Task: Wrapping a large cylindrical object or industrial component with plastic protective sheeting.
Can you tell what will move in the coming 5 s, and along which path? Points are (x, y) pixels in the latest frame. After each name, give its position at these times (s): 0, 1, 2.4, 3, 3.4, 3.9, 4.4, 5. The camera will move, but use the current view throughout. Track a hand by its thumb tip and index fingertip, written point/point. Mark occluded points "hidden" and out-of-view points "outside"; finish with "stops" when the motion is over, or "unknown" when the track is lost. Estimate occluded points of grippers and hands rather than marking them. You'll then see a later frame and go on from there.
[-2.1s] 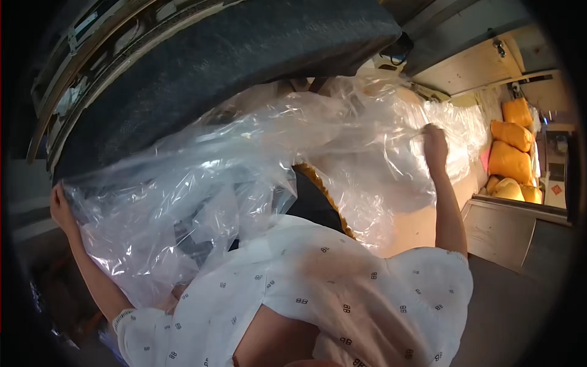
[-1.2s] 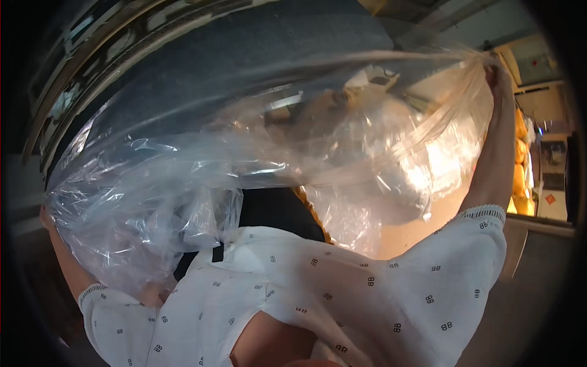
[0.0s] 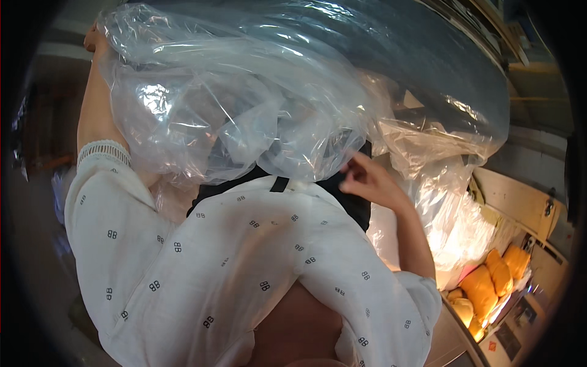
large clear plastic bag: (271, 101) (322, 68) (332, 97) (303, 93) (313, 84) (321, 73) (320, 69) (333, 61)
left hand: (105, 24)/(103, 27) (119, 10)/(122, 11) (102, 38)/(101, 38) (70, 82)/(76, 76) (116, 9)/(118, 11) outside (115, 4)/(120, 5) (76, 20)/(76, 21)
right hand: (351, 183)/(346, 161) (406, 158)/(422, 141) (493, 87)/(495, 88) (499, 60)/(497, 56) (505, 75)/(506, 73) (499, 58)/(498, 59) (506, 63)/(506, 69) (523, 117)/(517, 109)

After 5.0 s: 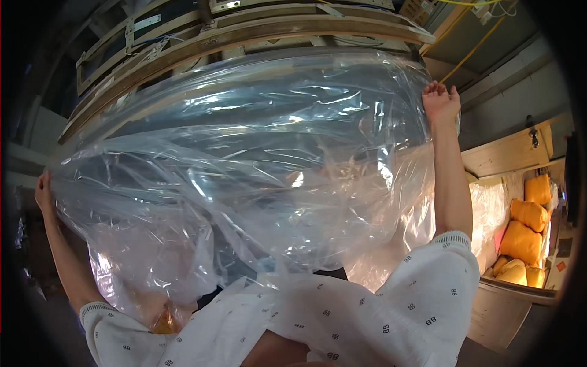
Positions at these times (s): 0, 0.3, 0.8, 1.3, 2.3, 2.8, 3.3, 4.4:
large clear plastic bag: (252, 170) (265, 188) (278, 193) (201, 221) (253, 231) (254, 214) (253, 217) (237, 214)
left hand: (45, 173)/(46, 172) (88, 114)/(88, 106) (305, 98)/(301, 106) (77, 224)/(76, 226) (92, 165)/(93, 167) (87, 195)/(87, 192) (85, 196)/(86, 193) (57, 202)/(58, 196)
right hand: (455, 89)/(445, 88) (436, 107)/(423, 105) (397, 94)/(409, 87) (320, 168)/(323, 137) (551, 187)/(553, 179) (389, 152)/(398, 121) (373, 93)/(375, 80) (407, 37)/(404, 36)

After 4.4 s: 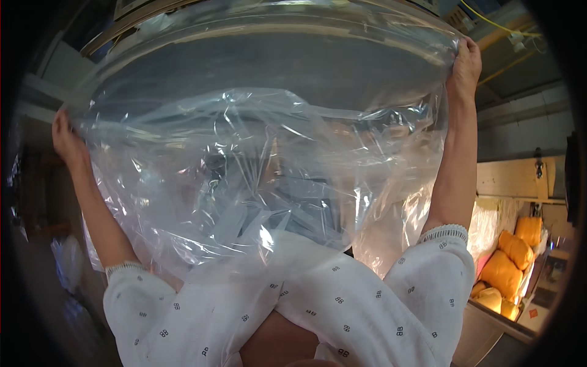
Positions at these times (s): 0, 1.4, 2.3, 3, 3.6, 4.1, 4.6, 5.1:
large clear plastic bag: (266, 151) (275, 115) (231, 129) (117, 180) (118, 236) (156, 269) hidden hidden
left hand: (69, 110)/(72, 104) (121, 57)/(122, 60) (174, 165)/(172, 162) (117, 220)/(109, 192) outside outside (192, 199)/(187, 188) (137, 202)/(140, 206)
right hand: (454, 42)/(451, 41) (447, 48)/(442, 54) (352, 182)/(339, 157) (161, 214)/(152, 195) (112, 178)/(106, 169) (363, 51)/(355, 41) (431, 119)/(434, 104) (429, 211)/(427, 212)

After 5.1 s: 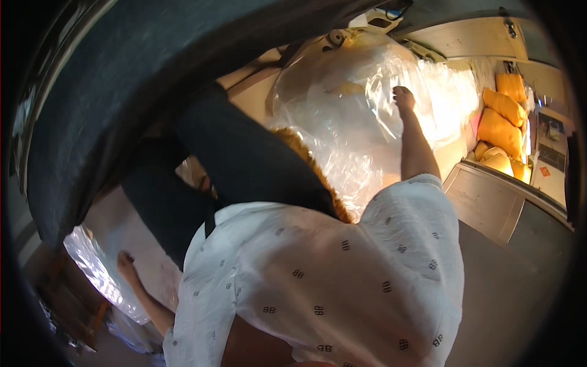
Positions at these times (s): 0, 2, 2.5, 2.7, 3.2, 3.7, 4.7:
large clear plastic bag: (362, 106) (370, 112) (385, 110) (388, 115) (368, 103) (368, 97) (203, 122)
left hand: (125, 252)/(130, 253) (46, 152)/(48, 147) (336, 88)/(340, 79) (333, 99)/(328, 97) (308, 70)/(297, 68) (254, 51)/(234, 32) (39, 269)/(35, 247)
right hand: (397, 87)/(395, 88) (364, 91)/(371, 94) (367, 115)/(373, 118) (375, 117)/(379, 120) (438, 125)/(434, 121) (426, 129)/(417, 130) unknown

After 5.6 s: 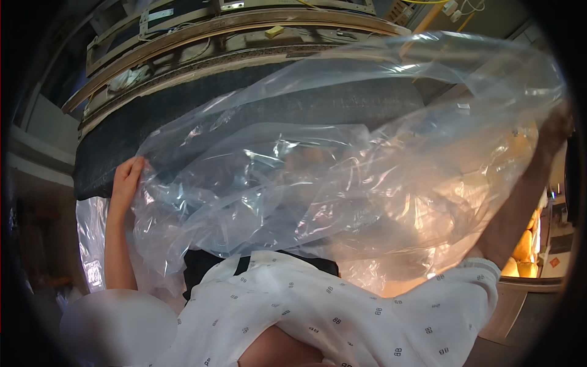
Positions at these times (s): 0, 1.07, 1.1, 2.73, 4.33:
large clear plastic bag: (335, 165) (239, 149) (245, 147) (212, 162) (230, 157)
left hand: (140, 163)/(143, 173) (73, 125)/(66, 121) (97, 127)/(90, 121) (81, 151)/(82, 146) (172, 219)/(174, 215)
right hand: (545, 92)/(552, 86) (407, 79)/(413, 71) (412, 83)/(416, 77) (411, 85)/(416, 76) (387, 72)/(391, 64)

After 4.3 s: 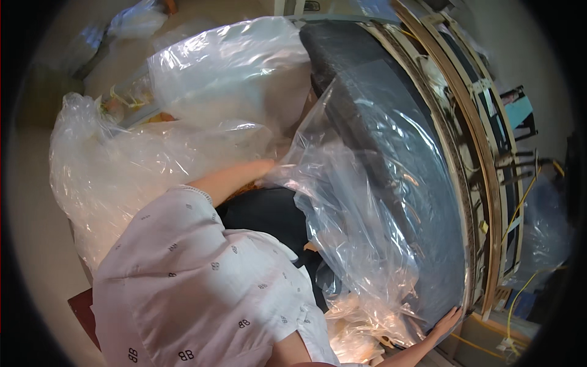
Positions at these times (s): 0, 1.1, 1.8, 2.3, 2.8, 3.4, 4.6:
large clear plastic bag: (371, 206) (401, 214) stops
clear plastic sheet: (229, 69) (184, 59) (297, 223) (299, 245) (338, 218) (338, 182) (340, 186)
left hand: (290, 147)/(293, 147) (220, 67)/(224, 71) (292, 105)/(304, 98) (420, 324)/(421, 308) (394, 113)/(393, 107) (377, 73)/(371, 72) (372, 69)/(365, 63)
right hand: (455, 309)/(461, 308) (334, 156)/(360, 113) (469, 352)/(474, 335) outside/(462, 348) (449, 323)/(445, 321) (436, 293)/(432, 296) (426, 306)/(428, 304)

